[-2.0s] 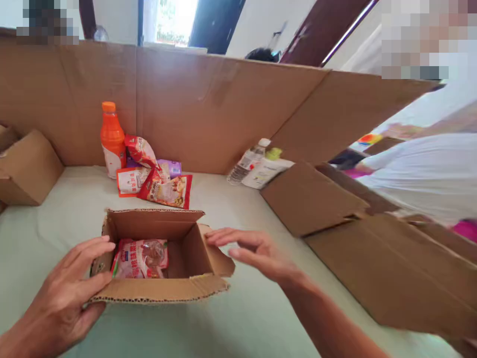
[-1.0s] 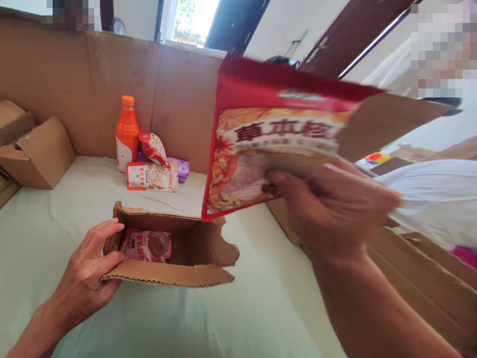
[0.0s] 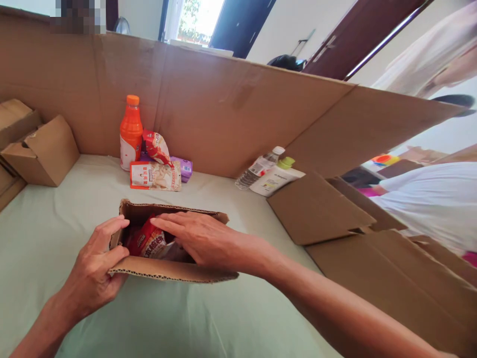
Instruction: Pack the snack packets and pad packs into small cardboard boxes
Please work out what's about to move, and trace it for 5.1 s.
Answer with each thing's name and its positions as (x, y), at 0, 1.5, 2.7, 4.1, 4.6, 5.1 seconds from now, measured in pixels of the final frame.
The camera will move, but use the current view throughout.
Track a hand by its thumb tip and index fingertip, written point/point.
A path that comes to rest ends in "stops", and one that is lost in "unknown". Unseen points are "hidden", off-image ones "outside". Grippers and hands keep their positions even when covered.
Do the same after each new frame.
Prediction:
small taped cardboard box: (173, 245) (177, 233) (170, 233) hidden hidden (31, 196)
small brown cardboard box: (320, 207) (320, 207) (320, 207) (320, 207) (320, 207) (272, 203)
red-edged snack packet: (153, 242) (172, 234) hidden hidden hidden hidden
left hand: (119, 255)/(129, 260) (120, 258)/(133, 257) (132, 247)/(141, 230) unknown
right hand: (180, 238)/(149, 227) (194, 204)/(180, 200) (207, 257)/(200, 232) (63, 257)/(58, 247) (304, 187)/(309, 179) (284, 208)/(275, 208)

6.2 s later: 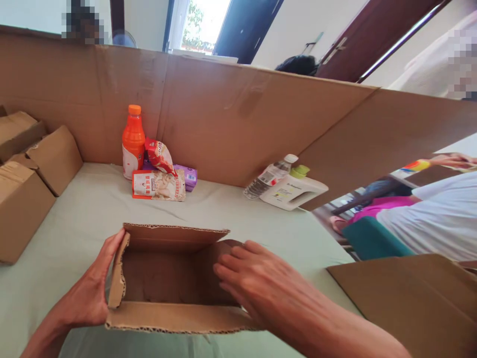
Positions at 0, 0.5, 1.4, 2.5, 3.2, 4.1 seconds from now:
small brown cardboard box: (179, 278) (172, 272) (164, 259) (166, 258) (169, 263) (124, 250)
red and white snack bag: (160, 157) (158, 157) (275, 210) (158, 271) hidden hidden
left hand: (135, 306)/(123, 233) (128, 303)/(113, 232) (129, 292)/(116, 226) (124, 296)/(112, 242) (124, 272)/(113, 237) (97, 295)/(104, 265)
right hand: (227, 278)/(217, 284) (182, 174)/(180, 170) (258, 232)/(228, 228) (256, 248)/(243, 232) (233, 251)/(223, 219) (169, 236)/(154, 224)

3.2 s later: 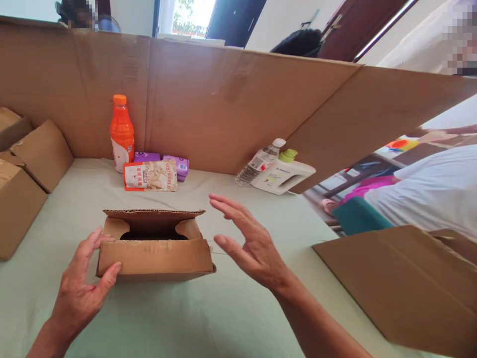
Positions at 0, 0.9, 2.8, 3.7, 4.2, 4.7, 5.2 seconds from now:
small brown cardboard box: (155, 249) (111, 240) hidden (65, 158) stops
cardboard box with torn flaps: (406, 283) (406, 283) (365, 241) (158, 244) (149, 229) (149, 222) (161, 207)
beige and orange snack packet: (151, 176) (151, 176) (151, 176) (151, 176) (147, 176) (181, 195) (257, 276)
left hand: (113, 260)/(99, 228) (89, 283)/(94, 255) unknown
right hand: (214, 234)/(205, 204) (159, 226)/(142, 214) (338, 237)/(332, 234) (194, 273)/(188, 279) (156, 173)/(153, 163) (184, 190)/(185, 194) (254, 258)/(265, 272)

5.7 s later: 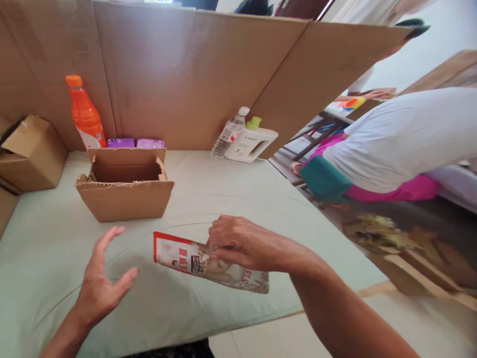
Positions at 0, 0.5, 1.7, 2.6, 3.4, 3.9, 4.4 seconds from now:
cardboard box with torn flaps: (125, 186) (125, 186) (125, 186) (115, 181) (120, 186) (118, 185) (124, 189)
beige and orange snack packet: (210, 263) (156, 248) (163, 134) (125, 189) (118, 186) hidden hidden
left hand: (129, 261)/(115, 226) (130, 268)/(127, 255) (99, 199)/(99, 183) (99, 203)/(104, 204) (96, 200)/(97, 195) (94, 192)/(84, 171) (93, 191)/(91, 175)
right hand: (206, 250)/(218, 261) (198, 242)/(198, 228) (167, 139)/(180, 150) (143, 182)/(139, 184) (152, 179)/(145, 178) (145, 177)/(140, 176) (143, 178)/(138, 168)

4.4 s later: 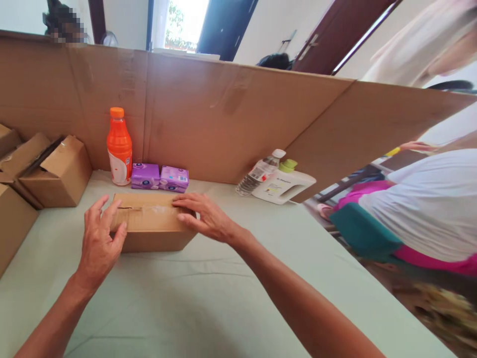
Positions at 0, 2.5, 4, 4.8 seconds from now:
cardboard box with torn flaps: (153, 221) (16, 235) stops
left hand: (121, 221)/(122, 202) (52, 281)/(38, 257) (144, 321)/(146, 285) outside/(118, 338)
right hand: (177, 213)/(169, 199) outside unknown

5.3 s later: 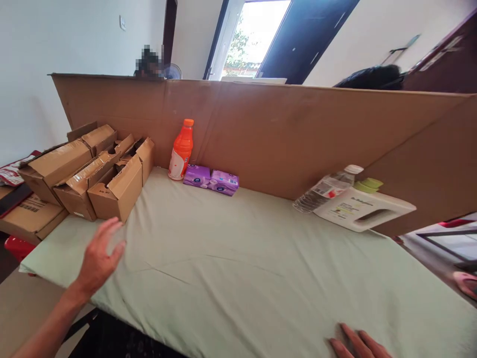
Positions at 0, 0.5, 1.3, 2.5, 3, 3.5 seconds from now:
cardboard box with torn flaps: (117, 190) (120, 189) (125, 211) hidden (128, 204) (160, 203)
beige and orange snack packet: hidden (116, 178) (130, 211) (222, 156) stops
left hand: (122, 243)/(124, 226) (117, 198)/(118, 202) (111, 236)/(113, 233) unknown

